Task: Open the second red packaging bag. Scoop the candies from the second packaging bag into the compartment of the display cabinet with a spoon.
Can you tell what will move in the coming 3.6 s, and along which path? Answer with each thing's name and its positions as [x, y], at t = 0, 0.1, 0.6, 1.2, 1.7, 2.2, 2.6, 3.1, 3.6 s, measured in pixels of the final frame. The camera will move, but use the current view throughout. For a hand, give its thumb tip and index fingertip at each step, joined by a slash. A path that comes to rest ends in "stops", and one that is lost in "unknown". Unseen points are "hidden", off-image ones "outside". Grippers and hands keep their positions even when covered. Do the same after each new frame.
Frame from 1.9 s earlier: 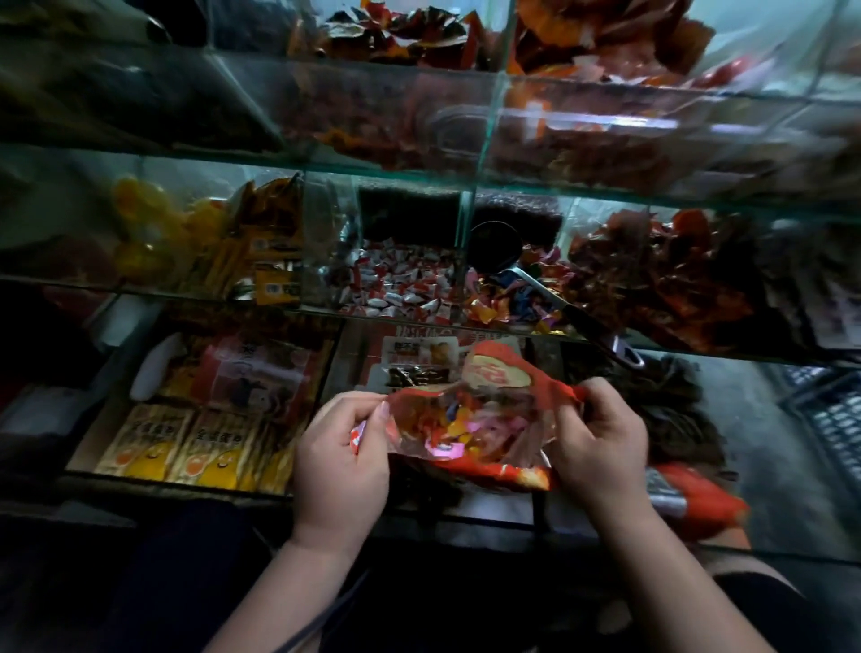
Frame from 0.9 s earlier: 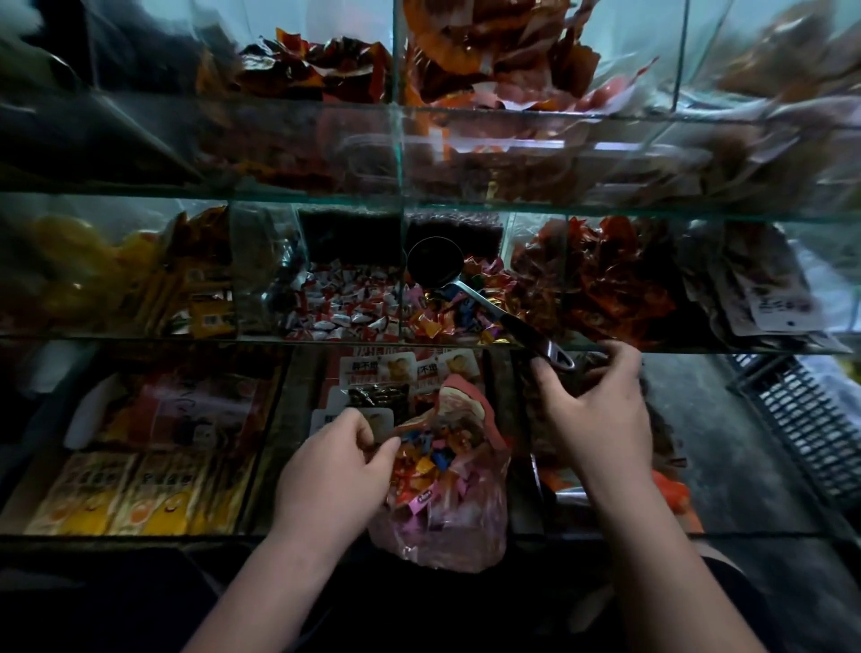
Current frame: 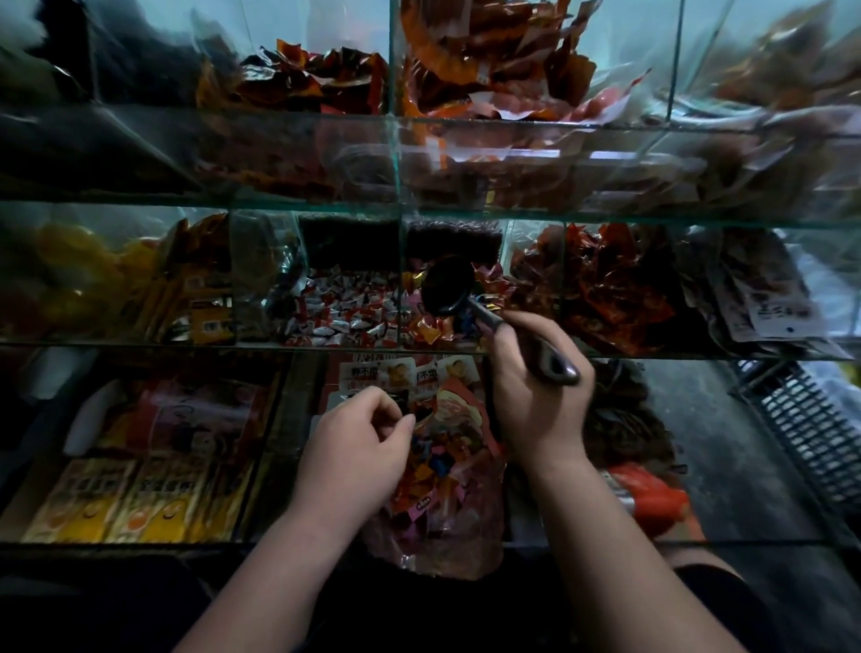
red and clear candy bag: [439, 487] [439, 487] [451, 513] [424, 493] [438, 478] [439, 481] [437, 483] [444, 480] [455, 492]
metal ladle with dark handle: [495, 322] [530, 360] [502, 417] [468, 486] [486, 506] [488, 487] [488, 470] [519, 485] [577, 508]
left hand: [413, 414]/[401, 428] [428, 425]/[403, 421] [371, 436]/[371, 458] [389, 454]/[370, 471] [394, 460]/[384, 495] [391, 465]/[386, 500] [385, 467]/[378, 503] [381, 461]/[375, 470] [471, 480]/[444, 432]
right hand: [504, 335]/[500, 326] [539, 367]/[528, 360] unknown

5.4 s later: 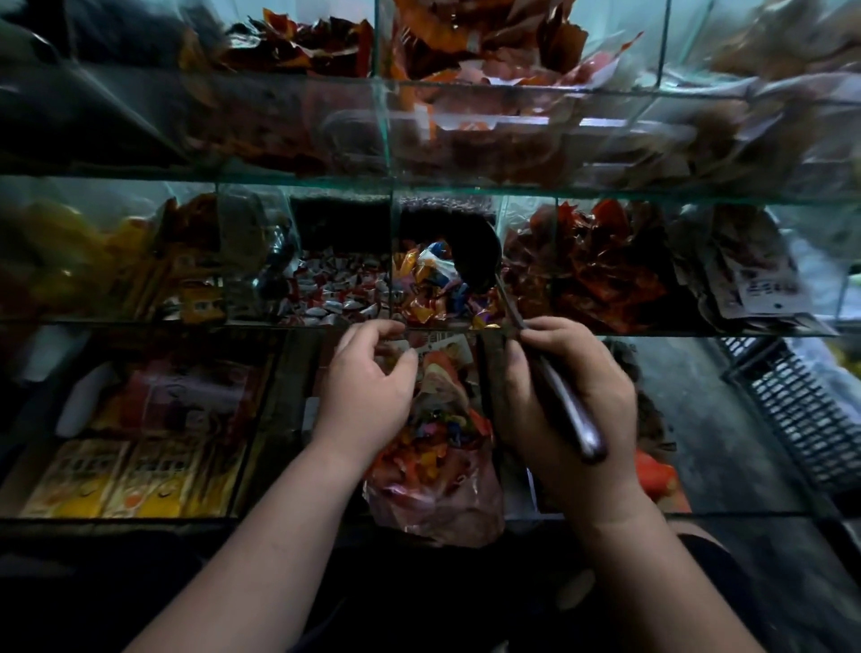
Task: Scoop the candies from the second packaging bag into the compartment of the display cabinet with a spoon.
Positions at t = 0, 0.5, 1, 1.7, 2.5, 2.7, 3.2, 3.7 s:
red and clear candy bag: [435, 460] [445, 487] [428, 444] [424, 452] [434, 441] [436, 452] [439, 456] [451, 477]
metal ladle with dark handle: [519, 327] [539, 415] [561, 518] [468, 453] [475, 450] [508, 458] [515, 470] [544, 484]
left hand: [410, 344]/[403, 324] [375, 456]/[396, 438] [347, 414]/[358, 444] [383, 435]/[391, 439] [374, 423]/[384, 436] [368, 420]/[376, 437] [375, 424]/[375, 427] [432, 432]/[401, 390]

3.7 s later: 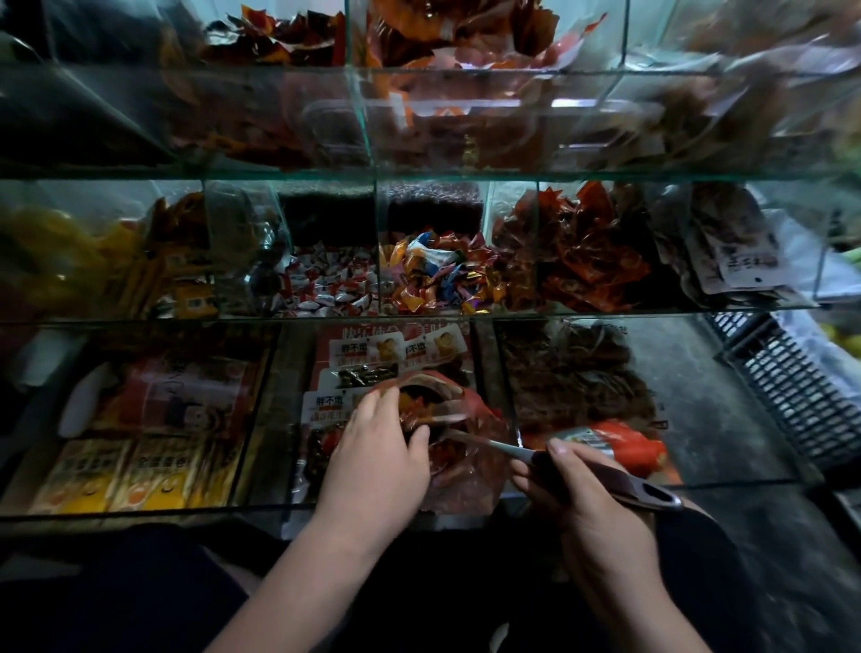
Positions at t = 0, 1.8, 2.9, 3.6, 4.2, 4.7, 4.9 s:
red and clear candy bag: [447, 451] [447, 451] [411, 428] [420, 431] [417, 431] [415, 433] [413, 439]
metal ladle with dark handle: [531, 458] [568, 440] [462, 445] [507, 454] [474, 459] [463, 444] [457, 434]
left hand: [423, 415]/[393, 377] [368, 430]/[383, 427] [355, 449]/[347, 374] [365, 448]/[353, 373] [363, 454]/[354, 375] stops
right hand: [552, 439]/[544, 441] [553, 428]/[536, 418] [455, 432]/[452, 428] [501, 459]/[499, 451] [476, 467]/[470, 456] [454, 444]/[451, 446] [444, 438]/[440, 426]

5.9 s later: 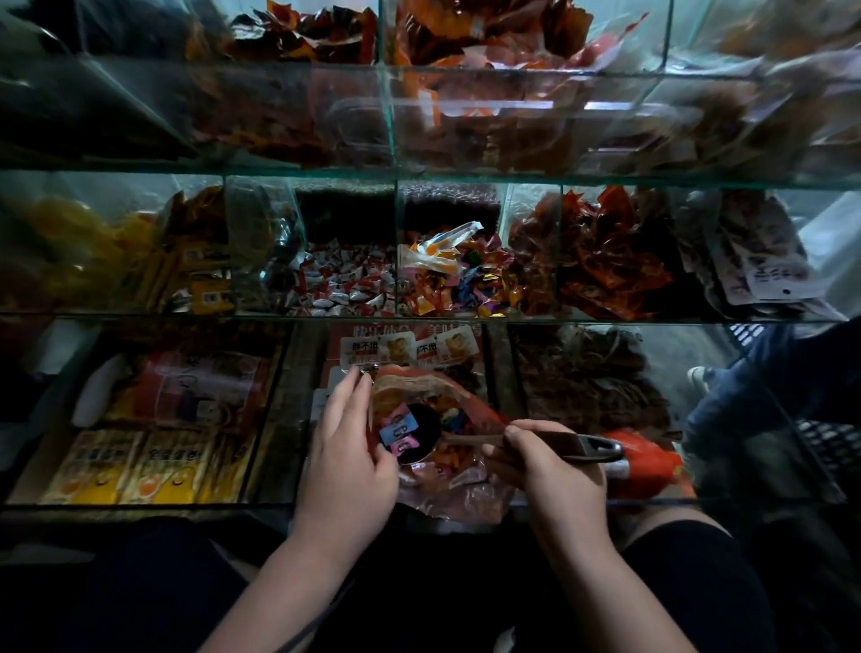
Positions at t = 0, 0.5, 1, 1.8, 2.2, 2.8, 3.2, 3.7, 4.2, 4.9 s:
red and clear candy bag: [439, 444] [458, 455] [458, 455] [448, 456] [433, 449] [435, 448] [442, 449] [459, 452] stops
metal ladle with dark handle: [504, 440] [607, 431] [598, 291] [576, 456] [477, 453] [482, 443] [500, 442] [538, 440] [597, 435] [592, 296]
scoop of blue and pink wrapped candies: [400, 429] [433, 406] [480, 256] [483, 292] stops
left hand: [380, 436]/[368, 365] [450, 390]/[431, 353] [441, 302]/[409, 260] [371, 413]/[378, 359] [378, 436]/[384, 360] [397, 448]/[390, 362] [400, 452]/[390, 367] [445, 440]/[454, 399] [464, 404]/[442, 367] [459, 264]/[412, 210]
right hand: [510, 430]/[503, 429] [617, 425]/[626, 424] [614, 277]/[612, 279] [551, 456]/[527, 439] [471, 470]/[461, 462] [474, 448]/[468, 452] [503, 438]/[499, 431] [540, 420]/[544, 426] [594, 420]/[617, 425] [604, 276]/[601, 282]

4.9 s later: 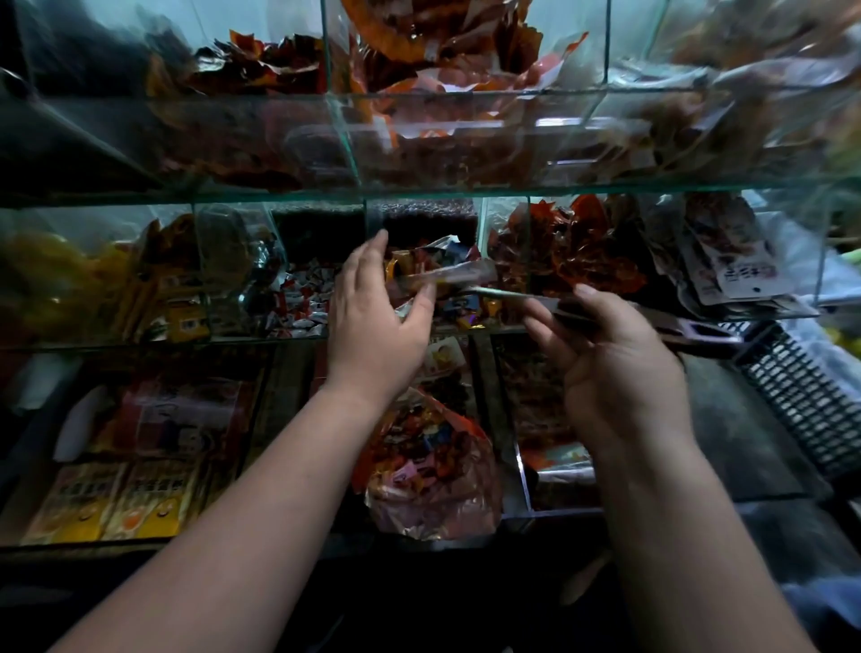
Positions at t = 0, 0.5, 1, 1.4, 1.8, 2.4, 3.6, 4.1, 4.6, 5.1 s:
red and clear candy bag: [430, 467] [430, 467] [439, 488] [404, 466] [408, 478] [416, 476] [424, 477] stops
metal ladle with dark handle: [558, 307] [486, 293] [553, 455] [440, 474] [460, 460] [486, 466] [588, 393] [492, 271] [499, 292] [501, 483]
left hand: [428, 281]/[380, 229] [397, 344]/[361, 285] [394, 429]/[391, 417] [346, 468]/[338, 415] [342, 471]/[337, 407] [350, 470]/[345, 407] [446, 353]/[426, 325] [425, 290]/[387, 263] [398, 344]/[377, 304] [344, 461]/[353, 425]
right hand: [569, 287]/[565, 292] [480, 308]/[481, 294] [547, 444]/[555, 447] [429, 488]/[431, 487] [455, 445]/[456, 461] [495, 449]/[494, 458] [590, 384]/[606, 379] [498, 261]/[500, 260] [499, 305]/[501, 298] [489, 485]/[493, 482]

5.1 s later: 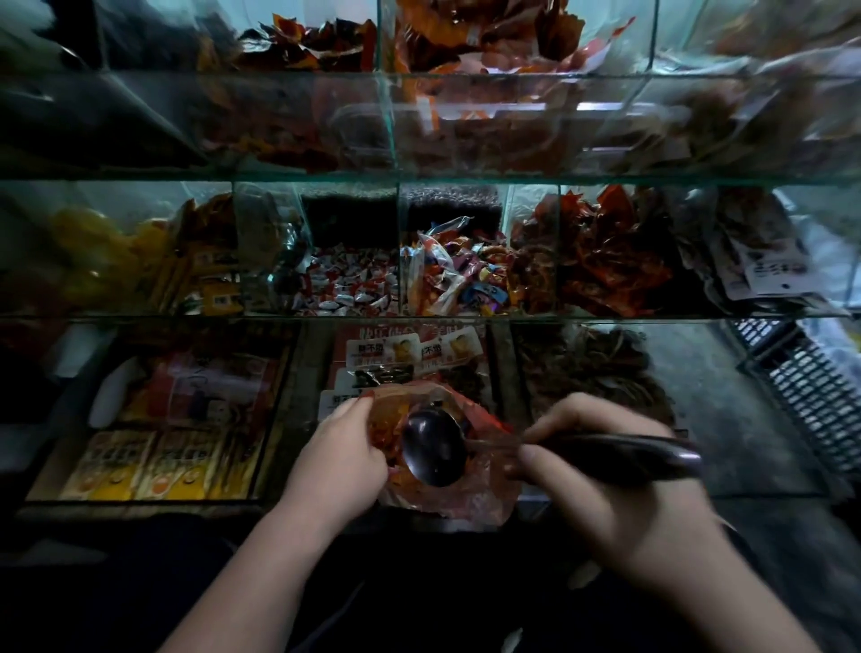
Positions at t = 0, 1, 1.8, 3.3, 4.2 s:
red and clear candy bag: [444, 455] [436, 445] [458, 457] [438, 459] [409, 445]
metal ladle with dark handle: [531, 451] [512, 434] [583, 409] [559, 413] [443, 439]
left hand: [369, 435]/[377, 402] [374, 421]/[380, 374] [434, 384]/[435, 363] [384, 429]/[391, 393] [338, 438]/[345, 369]
right hand: [519, 453]/[523, 450] [512, 411]/[510, 417] [587, 405]/[587, 399] [551, 396]/[549, 411] [439, 437]/[435, 439]

